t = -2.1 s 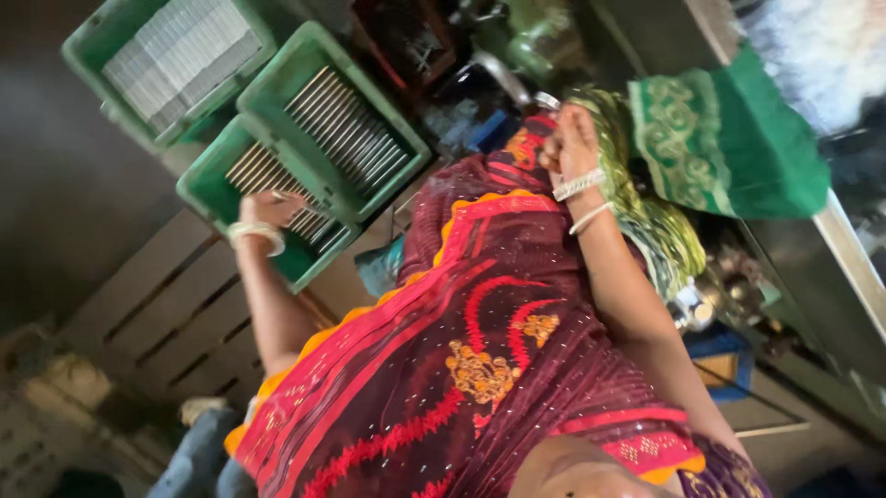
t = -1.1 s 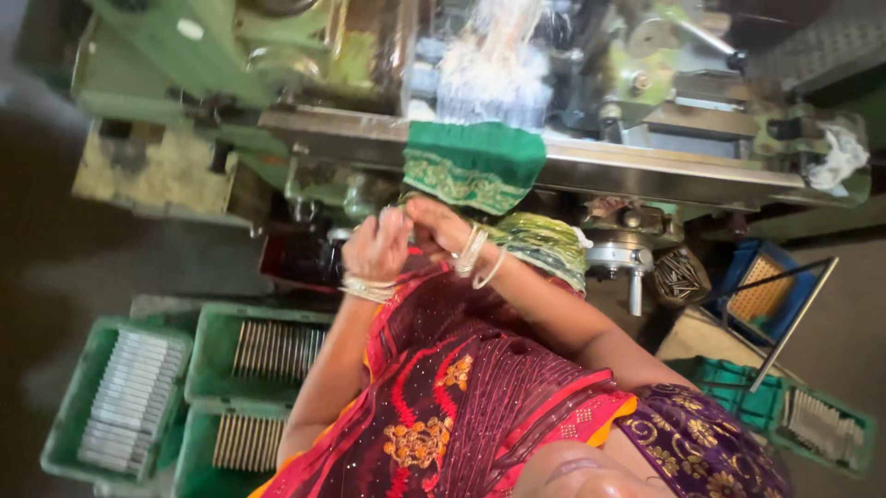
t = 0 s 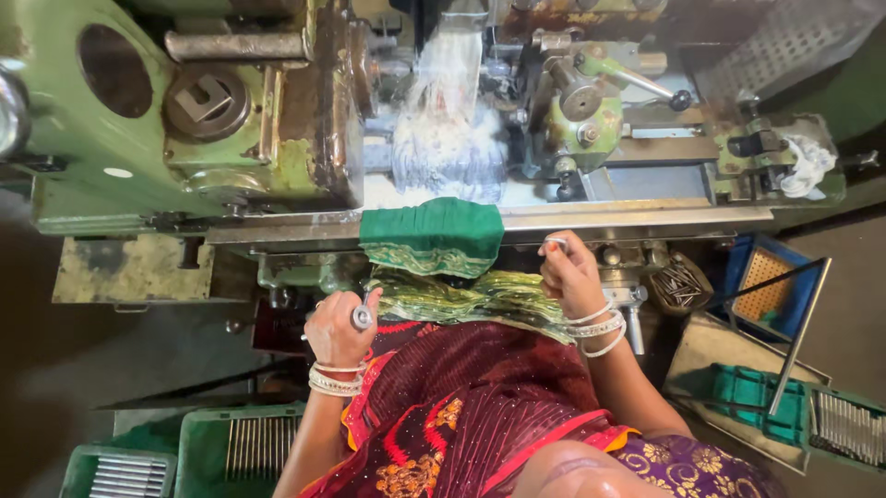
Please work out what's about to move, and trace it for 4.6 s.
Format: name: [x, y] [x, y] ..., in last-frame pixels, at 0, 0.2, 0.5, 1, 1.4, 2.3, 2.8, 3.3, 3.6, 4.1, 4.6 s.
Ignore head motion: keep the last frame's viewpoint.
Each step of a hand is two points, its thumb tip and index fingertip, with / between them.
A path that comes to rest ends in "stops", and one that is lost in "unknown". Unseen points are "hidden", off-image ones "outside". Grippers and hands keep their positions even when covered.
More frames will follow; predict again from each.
steel shaft: [335, 326] [342, 321] [357, 300] [397, 192] [428, 90] [465, 87] [466, 83] [464, 84] [465, 83] [472, 83] [459, 88]
steel shaft: hidden hidden hidden hidden hidden [464, 72] [464, 72] [464, 72] [464, 72] [464, 72] [463, 103]
metal ring clamp (lathe dog): [361, 318] [372, 313] [396, 295] [444, 213] [404, 42] [435, 65] [435, 64] [434, 66] [436, 63] [444, 60] [424, 78]
small metal key wrench: [556, 243] [560, 243] [576, 242] [635, 214] [739, 89] hidden hidden hidden hidden hidden hidden
left hand: [379, 290]/[354, 317] [389, 285]/[364, 309] [417, 265]/[389, 285] [476, 172]/[440, 188] [441, 17]/[446, 49] [439, 40]/[441, 59] [438, 40]/[447, 55] [438, 40]/[448, 52] [440, 39]/[448, 48] [450, 30]/[458, 50] [431, 46]/[441, 56]
right hand: [550, 248]/[547, 254] [555, 247]/[550, 253] [572, 243]/[566, 250] [627, 215]/[623, 220] [728, 90]/[722, 88] [678, 81]/[679, 84] [682, 81]/[681, 84] [682, 80]/[683, 85] [684, 79]/[686, 84] [680, 91]/[670, 95] [682, 84]/[680, 79]

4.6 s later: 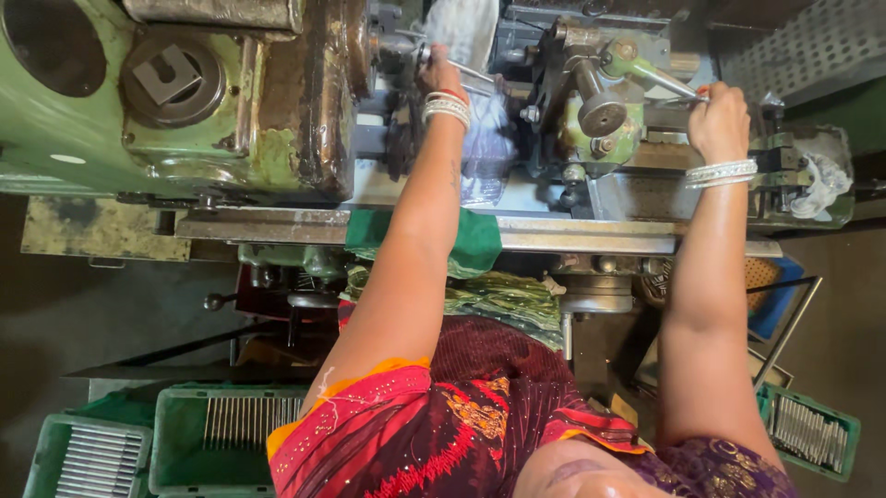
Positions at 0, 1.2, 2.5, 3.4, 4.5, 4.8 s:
steel shaft: [460, 68] [480, 32] stops
steel shaft: [462, 86] hidden [294, 354] [349, 317] hidden hidden
metal ring clamp (lathe dog): hidden hidden [321, 305] [340, 303] [374, 269] [351, 289]
tailstock lever with black knob: [669, 82] [692, 79] stops
left hand: [432, 19]/[443, 30] [517, 83]/[491, 61] [309, 328]/[290, 327] [338, 319]/[331, 313] outside [289, 485]/[300, 490]
right hand: [701, 92]/[700, 85] [728, 246]/[721, 242] [326, 295]/[329, 305] [350, 291]/[352, 293] [388, 269]/[393, 268] [359, 287]/[359, 289]

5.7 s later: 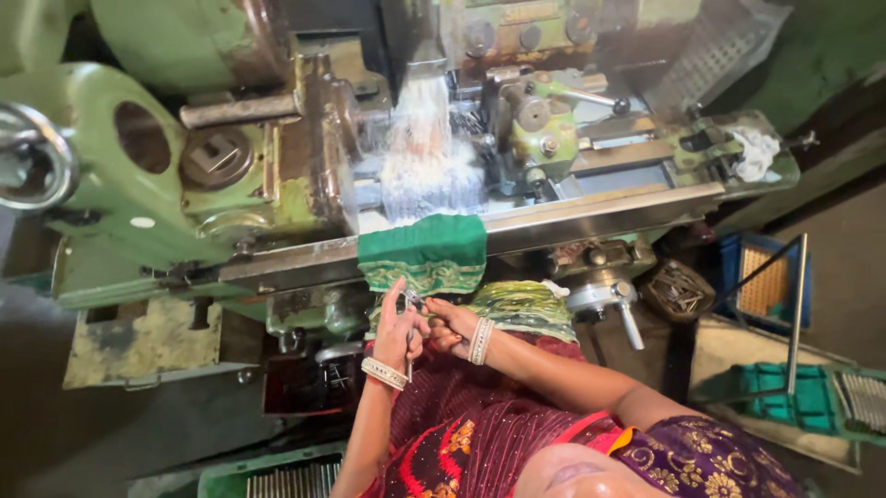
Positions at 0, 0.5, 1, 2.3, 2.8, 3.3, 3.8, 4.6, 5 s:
steel shaft: [410, 343] [413, 345] [406, 331] [367, 303] [440, 122] [441, 127] [439, 116] stops
metal ring clamp (lathe dog): [414, 300] [408, 299] [413, 320] [397, 297] [406, 189] [411, 119] [411, 108] stops
small metal key wrench: [429, 310] [427, 298] hidden [542, 234] hidden hidden hidden hidden hidden
left hand: [411, 308]/[403, 283] [409, 310]/[406, 293] [427, 317]/[407, 306] [416, 272]/[393, 294] [424, 72]/[427, 85] [412, 97]/[430, 112] [413, 88]/[422, 96] stops
right hand: [429, 300]/[428, 310] [432, 298]/[430, 301] [428, 310]/[429, 324] [536, 232]/[533, 240] [620, 75]/[621, 76] [613, 97]/[610, 95] stops

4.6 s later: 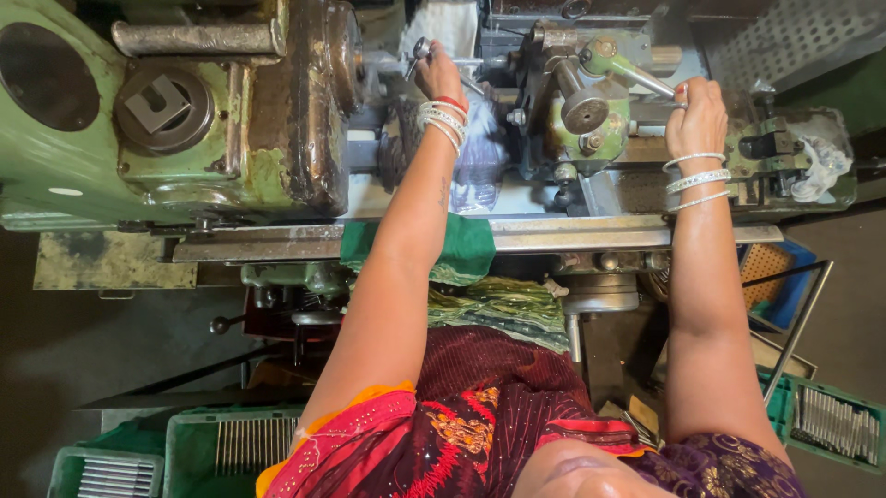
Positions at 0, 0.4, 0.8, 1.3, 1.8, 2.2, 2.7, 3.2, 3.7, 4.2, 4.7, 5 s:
steel shaft: [450, 61] [450, 61] [446, 75] [441, 91] [447, 84] [450, 84] [384, 131] [283, 203] [230, 431] [245, 436] [246, 430] [248, 443]
metal ring clamp (lathe dog): hidden hidden hidden hidden hidden hidden [403, 63] [288, 175] [238, 396] [261, 405] [264, 402] [341, 370]
metal ring clamp (lathe dog): [421, 50] [423, 49] [409, 49] [407, 64] [406, 64] [407, 63] [406, 68] [404, 76] hidden hidden hidden hidden
small metal key wrench: hidden hidden hidden hidden hidden hidden hidden hidden [320, 360] [282, 385] hidden hidden
left hand: [427, 25]/[436, 36] [429, 24]/[441, 36] [417, 22]/[424, 32] [408, 27]/[425, 38] [404, 26]/[414, 25] [400, 23]/[418, 24] [495, 103]/[472, 89] [308, 189]/[277, 172] [246, 391]/[223, 397] [270, 401]/[245, 404] [269, 400]/[253, 397] [269, 426]/[262, 420]
right hand: [685, 92]/[680, 86] [687, 91]/[680, 87] [670, 101]/[674, 105] [687, 86]/[682, 77] [666, 118]/[672, 106] [683, 110]/[677, 86] [748, 236]/[766, 220] [645, 257]/[643, 253] [319, 367]/[319, 359] [270, 388]/[272, 394] [274, 394]/[276, 395] [334, 316]/[334, 320]

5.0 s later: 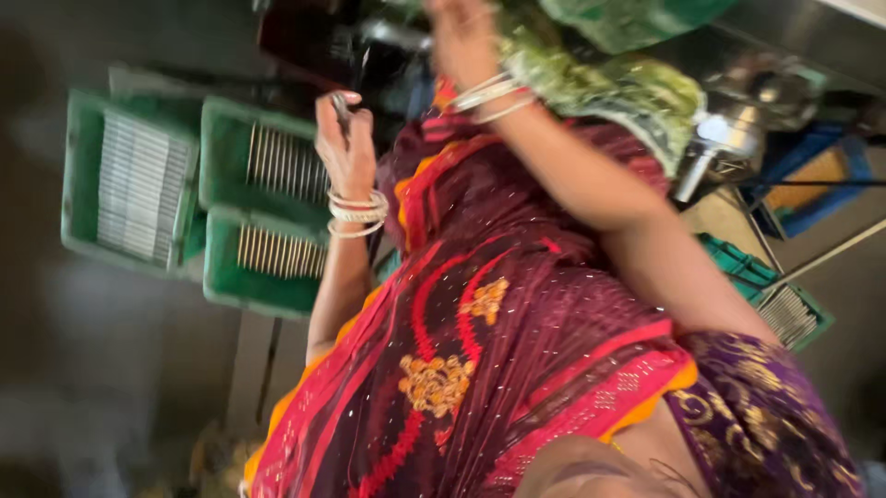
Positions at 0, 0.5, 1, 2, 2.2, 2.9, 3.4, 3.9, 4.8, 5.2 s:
steel shaft: [342, 115] [327, 181] hidden hidden hidden hidden hidden hidden hidden hidden
metal ring clamp (lathe dog): [448, 78] [609, 67] [659, 130] [586, 193] [579, 186] [574, 180] [578, 179] [642, 180] [678, 92] [646, 100]
green and yellow striped cloth: [602, 86] [602, 86] [602, 86] [494, 149] [494, 152] [488, 154] [488, 154] [529, 150] stops
left hand: [353, 111]/[345, 102] [332, 167]/[333, 171] [342, 102]/[335, 91] [376, 256]/[374, 255] [389, 282]/[390, 278] [390, 256]/[392, 257] [398, 233]/[396, 229] [270, 223]/[263, 219] [331, 258]/[329, 272] [295, 269]/[304, 259]
right hand: [444, 7]/[440, 15] [638, 63]/[644, 75] [681, 136]/[682, 138] [611, 197]/[616, 197] [599, 192]/[604, 191] [593, 187]/[599, 188] [597, 185]/[603, 185] [659, 182]/[658, 190] [694, 107]/[696, 115] [662, 106]/[664, 112]

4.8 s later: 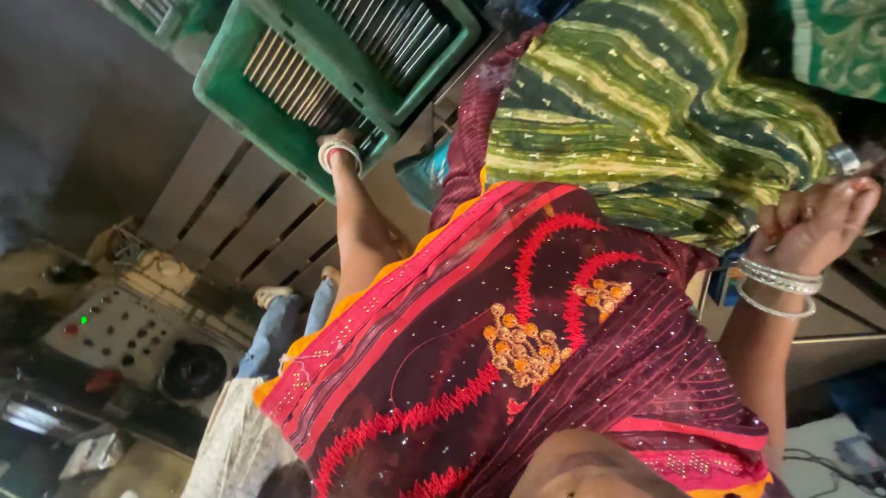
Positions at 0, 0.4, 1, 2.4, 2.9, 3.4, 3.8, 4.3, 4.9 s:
steel shaft: hidden [312, 121] outside outside outside outside outside outside outside
metal ring clamp (lathe dog): [844, 160] [817, 152] outside [869, 114] outside outside outside outside outside
left hand: [352, 117]/[341, 130] [314, 110]/[328, 104] outside outside unknown
right hand: [849, 186]/[841, 194] [830, 168]/[825, 175] [811, 23]/[776, 39] outside/[877, 118] outside outside outside outside outside

